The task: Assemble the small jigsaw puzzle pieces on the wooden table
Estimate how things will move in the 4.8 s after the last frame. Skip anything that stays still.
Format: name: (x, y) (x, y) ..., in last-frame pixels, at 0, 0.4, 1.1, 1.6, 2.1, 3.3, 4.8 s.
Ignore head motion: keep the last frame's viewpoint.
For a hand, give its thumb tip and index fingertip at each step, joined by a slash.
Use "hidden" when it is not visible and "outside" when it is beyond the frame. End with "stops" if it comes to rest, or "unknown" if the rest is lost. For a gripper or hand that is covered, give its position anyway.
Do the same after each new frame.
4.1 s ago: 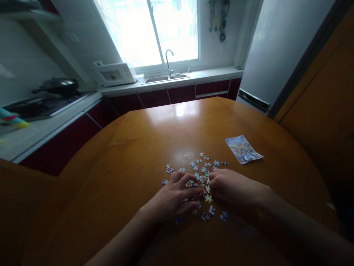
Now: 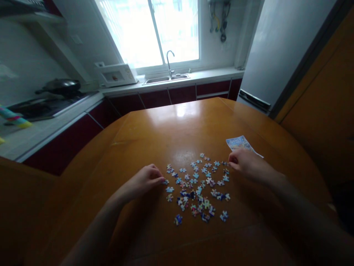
left hand: (166, 179)/(161, 184) (164, 176)/(156, 182) (174, 168)/(172, 177) (165, 162)/(165, 170) (184, 188)/(190, 188) (183, 182)/(189, 181) (181, 178)/(187, 177)
right hand: (230, 164)/(231, 168) (235, 168)/(235, 171) (214, 186)/(215, 187) (214, 178)/(214, 180) (213, 185)/(212, 191) (215, 204)/(211, 211) (212, 206)/(213, 207)

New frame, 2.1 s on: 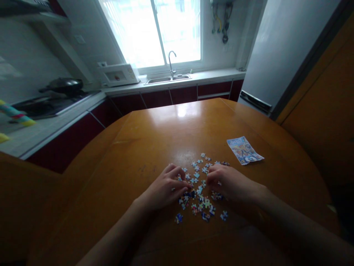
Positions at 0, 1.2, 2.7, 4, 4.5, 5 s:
pile of jigsaw puzzle pieces: (199, 189) (199, 189) (199, 190) (199, 190) (205, 185) (207, 185)
left hand: (185, 187)/(191, 187) (183, 181)/(190, 180) (182, 178)/(188, 177) (180, 175)/(184, 174) (201, 198)/(210, 187) (209, 212)/(214, 200)
right hand: (214, 184)/(213, 190) (215, 204)/(211, 210) (212, 205)/(213, 206) (214, 200)/(213, 203) (218, 167)/(215, 169) (231, 184)/(226, 187)

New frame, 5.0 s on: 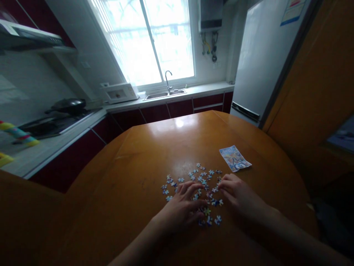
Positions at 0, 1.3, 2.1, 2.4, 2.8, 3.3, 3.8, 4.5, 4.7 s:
pile of jigsaw puzzle pieces: (202, 192) (199, 214) (201, 221) (194, 219) stops
left hand: (205, 217)/(209, 205) (197, 212)/(198, 188) (179, 212)/(185, 183) (158, 183)/(167, 177) (170, 168)/(172, 160) (173, 169)/(174, 162) (217, 239)/(217, 240) (217, 237)/(214, 237) (201, 196)/(198, 198)
right hand: (222, 189)/(219, 193) (201, 213)/(196, 188) (218, 187)/(216, 169) (216, 211)/(216, 185) (204, 160)/(201, 152) (194, 161)/(193, 154) (196, 155)/(194, 156) (197, 154)/(196, 159) (197, 153)/(195, 154)

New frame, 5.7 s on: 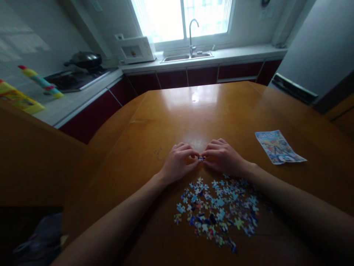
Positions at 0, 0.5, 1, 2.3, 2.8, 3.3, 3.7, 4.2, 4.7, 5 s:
white and purple puzzle piece: (201, 158) (201, 163) stops
dark blue puzzle piece: hidden hidden hidden (183, 199) (200, 155) (207, 146) (201, 150) (201, 158) stops
left hand: (201, 160)/(200, 158) (200, 165)/(200, 163) (199, 164)/(198, 164) (200, 165)/(199, 165) (200, 166)/(198, 165) (200, 167)/(200, 166) (200, 166)/(199, 166) (200, 166)/(196, 167) stops
right hand: (204, 161)/(202, 159) (205, 163)/(205, 164) (204, 163)/(205, 164) (193, 218)/(191, 221) (202, 156)/(196, 154) (206, 147)/(205, 144) (203, 151)/(201, 151) (203, 158)/(202, 159) (202, 161)/(200, 164) (202, 162)/(200, 164)

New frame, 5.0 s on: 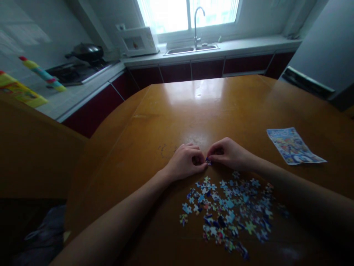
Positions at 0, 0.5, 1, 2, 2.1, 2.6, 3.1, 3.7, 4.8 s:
left hand: (207, 165)/(201, 166) (207, 165)/(201, 166) (207, 165)/(202, 166) (208, 165)/(209, 166) (208, 165)/(209, 165) (208, 164)/(209, 165) (207, 164)/(206, 160) stops

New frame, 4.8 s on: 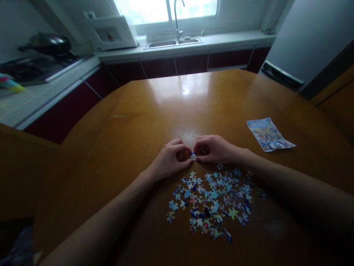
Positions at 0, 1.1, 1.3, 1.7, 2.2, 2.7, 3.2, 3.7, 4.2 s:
left hand: (193, 160)/(192, 155) (192, 159)/(192, 155) (192, 160)/(191, 156) (192, 160)/(192, 156) (192, 159)/(192, 155) (193, 160)/(193, 154) (189, 147)/(191, 147) stops
right hand: (199, 158)/(198, 155) (199, 159)/(197, 155) (199, 158)/(196, 155) (204, 164)/(200, 167) (211, 155)/(210, 160) (212, 151)/(214, 158) (210, 177)/(209, 183) (208, 173)/(208, 177) (205, 186)/(207, 187)

